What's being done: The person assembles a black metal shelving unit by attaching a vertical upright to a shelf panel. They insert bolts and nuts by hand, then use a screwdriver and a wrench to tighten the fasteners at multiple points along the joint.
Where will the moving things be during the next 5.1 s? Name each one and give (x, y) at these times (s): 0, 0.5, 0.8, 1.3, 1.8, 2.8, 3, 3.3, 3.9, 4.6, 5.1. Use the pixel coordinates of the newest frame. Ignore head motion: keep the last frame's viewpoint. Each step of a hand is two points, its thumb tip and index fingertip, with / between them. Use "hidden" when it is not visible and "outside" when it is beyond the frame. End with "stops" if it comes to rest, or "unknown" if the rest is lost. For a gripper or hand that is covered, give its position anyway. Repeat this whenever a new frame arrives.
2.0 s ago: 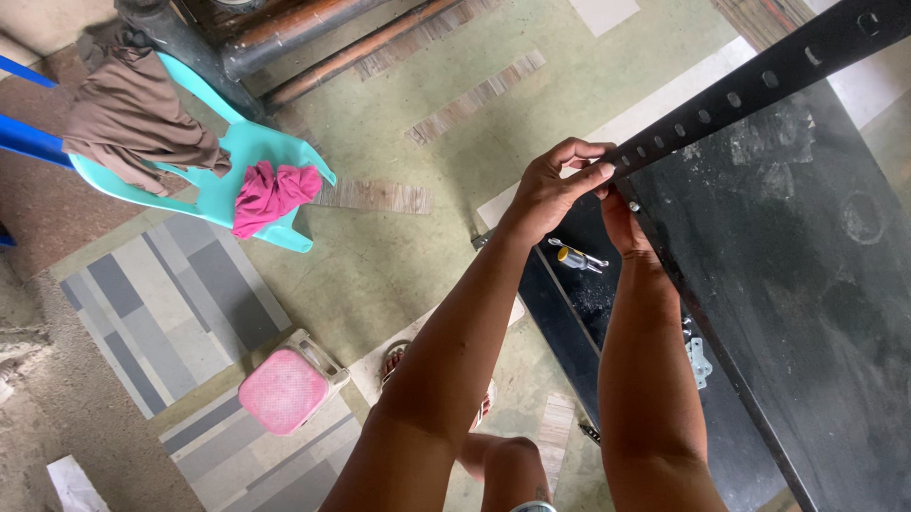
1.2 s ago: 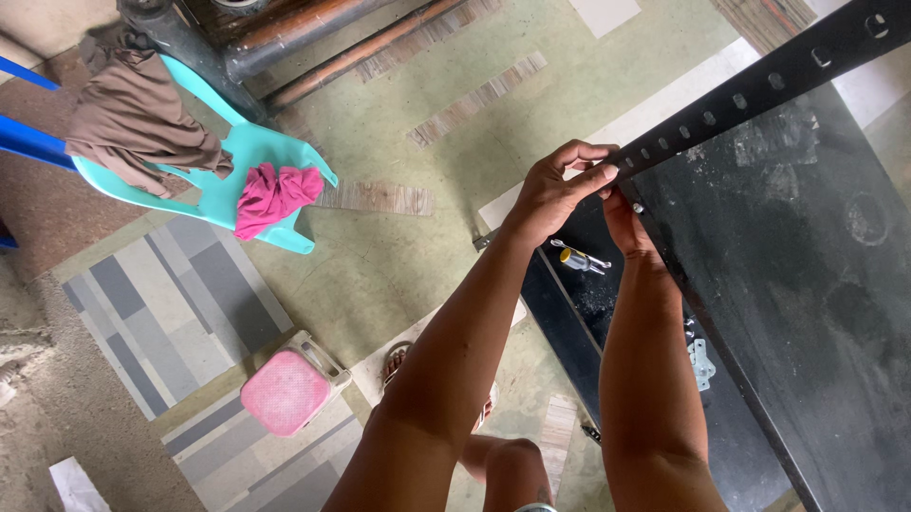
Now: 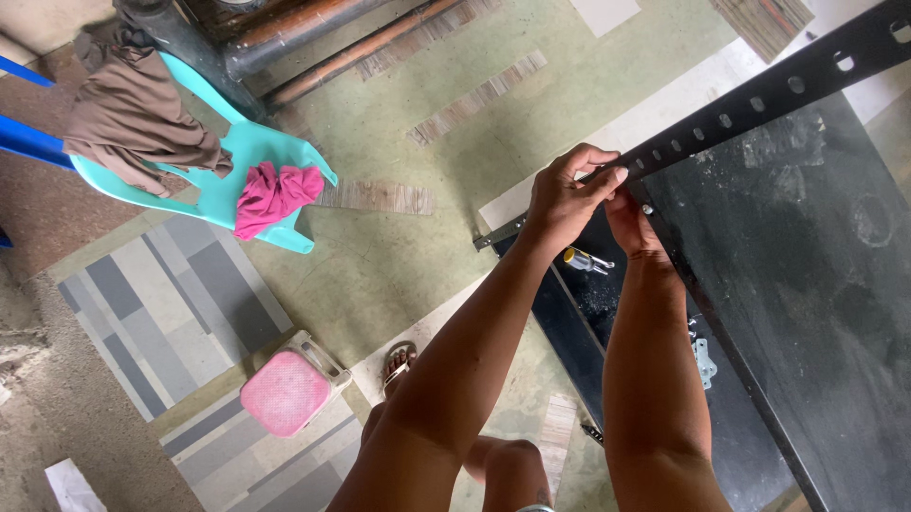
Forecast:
left hand: (622, 171)/(615, 158) (622, 172)/(615, 160) (623, 172)/(615, 161) (623, 172)/(614, 161) (625, 168)/(616, 157) (630, 171)/(623, 162) (630, 171)/(623, 162) (629, 171)/(622, 161) (628, 170)/(622, 162) (626, 173)/(621, 164) (576, 250)/(572, 246)
right hand: (644, 168)/(640, 163) (647, 166)/(640, 162) (645, 172)/(636, 166) (645, 165)/(638, 163) (651, 161)/(646, 155) (651, 166)/(644, 167) (661, 166)/(649, 166) (670, 166)/(656, 164) (669, 167)/(659, 165) (679, 172)/(665, 167) (585, 282)/(576, 287)

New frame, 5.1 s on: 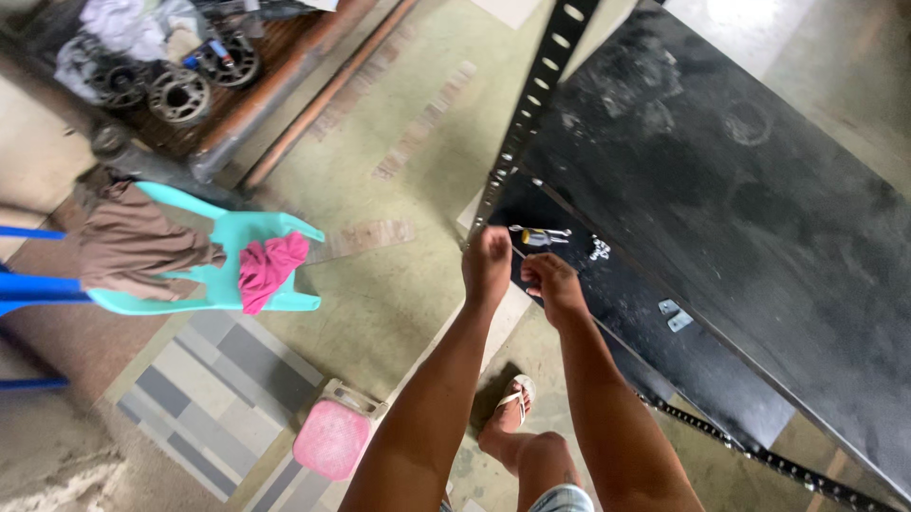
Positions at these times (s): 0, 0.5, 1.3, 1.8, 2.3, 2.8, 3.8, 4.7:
yellow and black screwdriver: (539, 239) (547, 246) (461, 286) (430, 290) (364, 188) (389, 104) (403, 19) hidden
small silver wrench: (542, 230) (542, 230) (476, 272) (442, 284) (385, 170) (409, 91) (415, 11) (439, 120)
left hand: (507, 234)/(504, 231) (542, 261)/(544, 233) (466, 308)/(458, 285) (443, 327)/(423, 286) (363, 221)/(367, 177) (373, 121)/(395, 96) (384, 21)/(408, 27) (438, 112)/(451, 129)
right hand: (534, 258)/(528, 265) (551, 267)/(555, 259) (461, 298)/(462, 288) (422, 304)/(426, 294) (368, 189)/(376, 188) (388, 108)/(397, 110) (398, 18)/(407, 31) (421, 130)/(441, 147)

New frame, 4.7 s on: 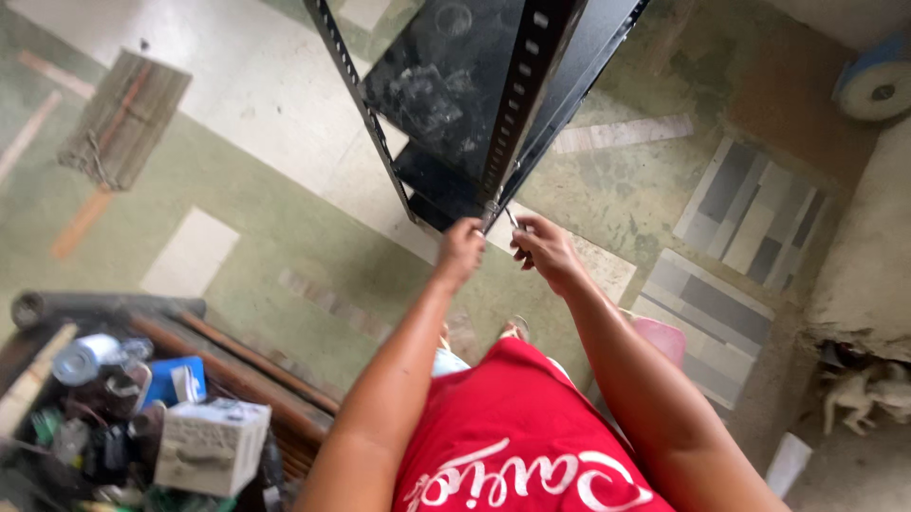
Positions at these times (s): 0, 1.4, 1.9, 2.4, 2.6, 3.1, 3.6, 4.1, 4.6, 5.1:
yellow and black screwdriver: hidden (641, 122) (584, 152) (572, 170) (571, 168) (557, 170) stops
small silver wrench: (512, 220) (638, 110) (594, 115) (581, 136) (571, 138) (554, 150) stops
left hand: (482, 233)/(487, 225) (657, 125)/(639, 107) (604, 144)/(573, 145) (586, 166)/(559, 172) (584, 160)/(559, 167) (567, 163)/(544, 170) (561, 162)/(541, 163) (561, 161)/(542, 159) (559, 165)/(547, 160) (552, 167)/(543, 164)
right hand: (517, 234)/(515, 224) (636, 114)/(628, 118) (600, 119)/(590, 128) (585, 132)/(569, 142) (577, 137)/(562, 141) (542, 146)/(540, 149) (536, 145)/(534, 149) stops

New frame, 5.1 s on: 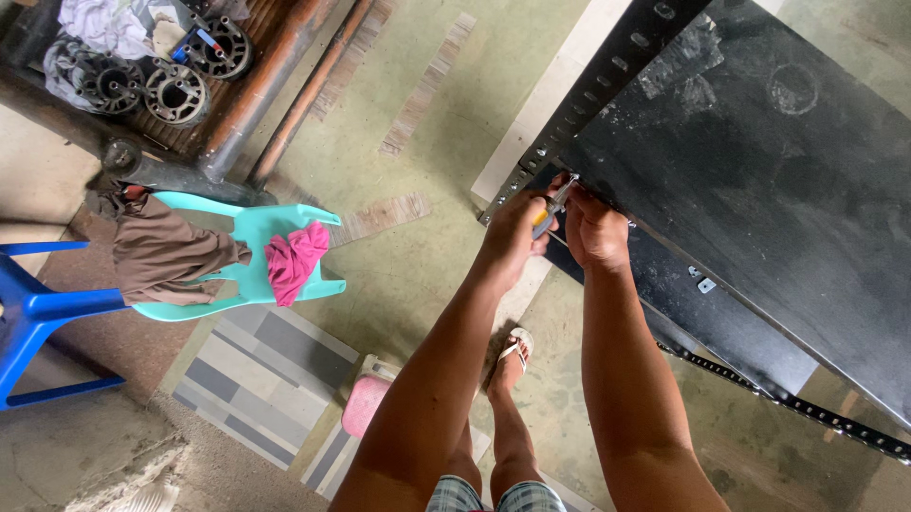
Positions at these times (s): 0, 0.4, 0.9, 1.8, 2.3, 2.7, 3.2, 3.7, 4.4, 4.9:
yellow and black screwdriver: (549, 212) (558, 199) (561, 196) (558, 199) (558, 196) (561, 211) (568, 193) (556, 214) (577, 181) (570, 182)
left hand: (542, 199)/(549, 194) (556, 202)/(548, 209) (564, 202)/(554, 216) (557, 190)/(553, 201) (556, 185)/(556, 206) (569, 195)/(563, 208) (574, 196)/(573, 203) (573, 191)/(572, 203) (575, 193)/(567, 198) (577, 187)/(563, 199)
right hand: (573, 186)/(567, 179) (578, 189)/(578, 181) (604, 175)/(583, 169) (598, 179)/(585, 180) stops

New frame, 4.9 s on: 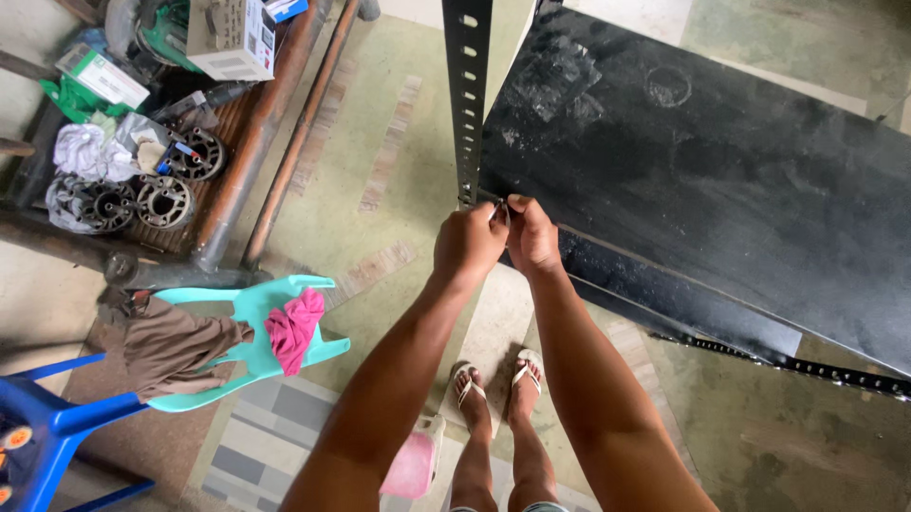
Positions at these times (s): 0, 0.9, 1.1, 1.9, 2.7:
yellow and black screwdriver: (495, 212) (492, 213) (496, 213) (497, 217) (569, 358)
small silver wrench: (507, 216) hidden hidden (523, 218) (577, 420)
left hand: (502, 215)/(494, 227) (502, 218)/(502, 212) (503, 219)/(502, 212) (503, 223)/(496, 228) (594, 370)/(576, 368)
right hand: (517, 200)/(511, 209) (507, 222)/(501, 209) (509, 220)/(501, 210) (524, 228)/(522, 225) (582, 409)/(572, 396)

